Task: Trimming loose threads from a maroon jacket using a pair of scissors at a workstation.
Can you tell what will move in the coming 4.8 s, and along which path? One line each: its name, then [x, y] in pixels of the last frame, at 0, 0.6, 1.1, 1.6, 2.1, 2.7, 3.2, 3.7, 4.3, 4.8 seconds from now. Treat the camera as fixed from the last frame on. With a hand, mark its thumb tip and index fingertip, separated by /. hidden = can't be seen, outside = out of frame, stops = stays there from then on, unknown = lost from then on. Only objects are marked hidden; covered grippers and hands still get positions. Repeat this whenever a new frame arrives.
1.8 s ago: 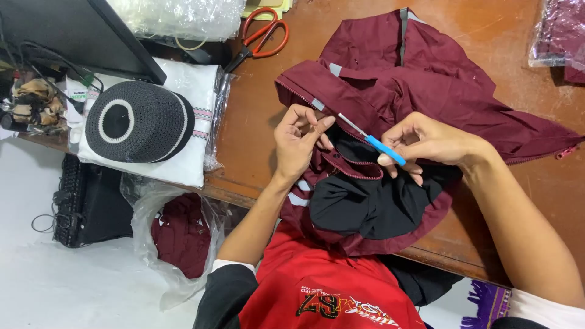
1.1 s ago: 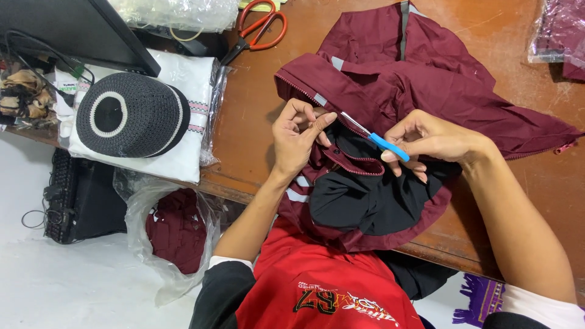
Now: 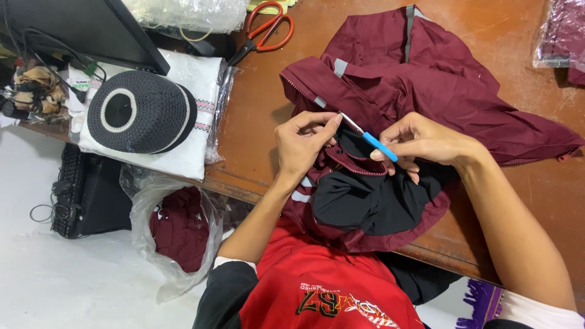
blue-handled scissors: [369, 138] [368, 138] [367, 138] [365, 137] [401, 104] [414, 94] [432, 77] [373, 79] [367, 75] [363, 82]
left hand: [337, 121]/[334, 112] [337, 120]/[334, 115] [336, 120]/[334, 114] [334, 120]/[333, 116] [303, 86]/[303, 87] unknown
right hand: [374, 158]/[385, 167] [374, 157]/[385, 167] [374, 157]/[383, 165] [372, 157]/[378, 164] [403, 135]/[403, 144] [409, 112]/[408, 123] [418, 96]/[413, 104] [369, 104]/[389, 102] [365, 96]/[392, 100] [361, 103]/[384, 105]

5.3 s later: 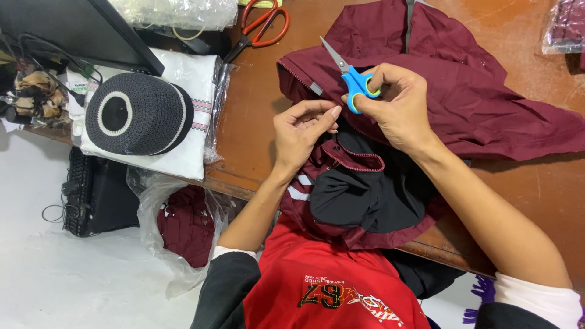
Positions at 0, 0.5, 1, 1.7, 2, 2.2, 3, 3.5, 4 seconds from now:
blue-handled scissors: [352, 77] [351, 77] [349, 80] [352, 76] [369, 83] [375, 128] [361, 122] [353, 119] [350, 117]
right hand: [351, 100]/[367, 96] [350, 101]/[366, 96] [350, 101]/[366, 98] [352, 100]/[366, 98] [360, 115]/[395, 113] [377, 156]/[398, 160] [365, 145]/[385, 157] [358, 139]/[375, 153] [357, 135]/[372, 151]

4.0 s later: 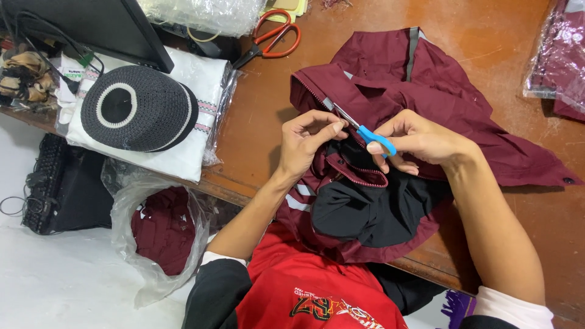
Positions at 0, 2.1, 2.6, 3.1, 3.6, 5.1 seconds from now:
blue-handled scissors: [364, 133] [433, 79] [378, 108] [391, 99] [379, 104] [421, 137]
maroon jacket: [403, 135] [421, 144] stops
left hand: [343, 124]/[342, 119] [404, 42]/[389, 25] [358, 135]/[357, 127] [364, 125]/[353, 120] [370, 129]/[373, 122] [363, 133]/[363, 131]
right hand: [369, 150]/[381, 167] [424, 105]/[436, 119] [380, 125]/[402, 130] [388, 119]/[409, 122] [378, 119]/[400, 125] [416, 172]/[427, 170]

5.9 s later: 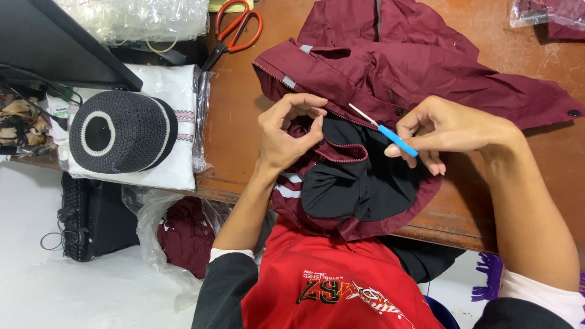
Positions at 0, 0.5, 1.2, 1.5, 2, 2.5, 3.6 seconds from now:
blue-handled scissors: [386, 132] [348, 96] [363, 81] [362, 84] [362, 87] [384, 106] [380, 137]
left hand: [324, 117]/[321, 102] [333, 109]/[329, 99] [339, 107]/[335, 100] [338, 105]/[342, 104] [338, 107]/[340, 109] [337, 115]/[336, 109] [339, 117]/[339, 112]
right hand: [388, 158]/[417, 160] [357, 113]/[376, 111] [366, 104]/[385, 100] [367, 104]/[386, 102] [365, 107]/[384, 105] [379, 131]/[409, 127] [379, 158]/[417, 162]

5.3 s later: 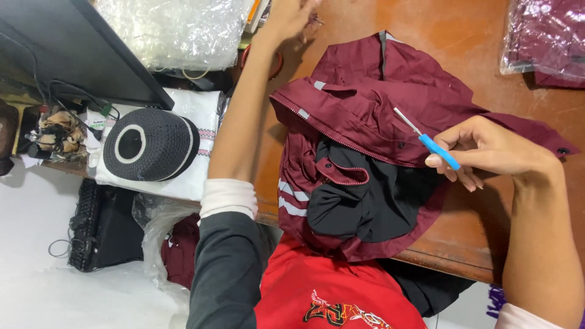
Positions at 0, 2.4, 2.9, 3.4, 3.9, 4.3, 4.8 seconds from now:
blue-handled scissors: [428, 141] [388, 118] [386, 117] [385, 115] [387, 112] [377, 121] [370, 127]
maroon jacket: [386, 140] [391, 136] [396, 133] stops
right hand: [428, 165]/[445, 177] [385, 137]/[401, 136] [386, 137]/[404, 136] [380, 136]/[397, 136] [381, 133]/[396, 135] [379, 136]/[395, 136] [374, 144]/[391, 143]

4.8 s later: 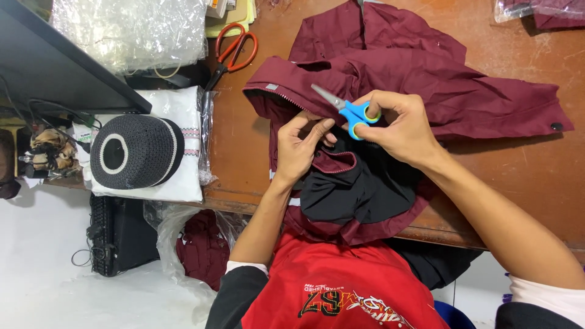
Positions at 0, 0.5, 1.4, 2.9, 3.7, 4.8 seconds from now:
blue-handled scissors: [348, 111] [354, 104] [356, 104] [359, 103] [379, 144] [408, 109]
left hand: [332, 122]/[332, 117] [343, 123]/[334, 116] [338, 120]/[336, 116] [336, 122]/[338, 119] [338, 127]/[336, 123] [289, 96]/[291, 97]
right hand: [355, 127]/[372, 125] [353, 123]/[372, 119] [353, 126]/[368, 122] [355, 124]/[371, 119] [384, 168]/[417, 167] [414, 141]/[426, 149]

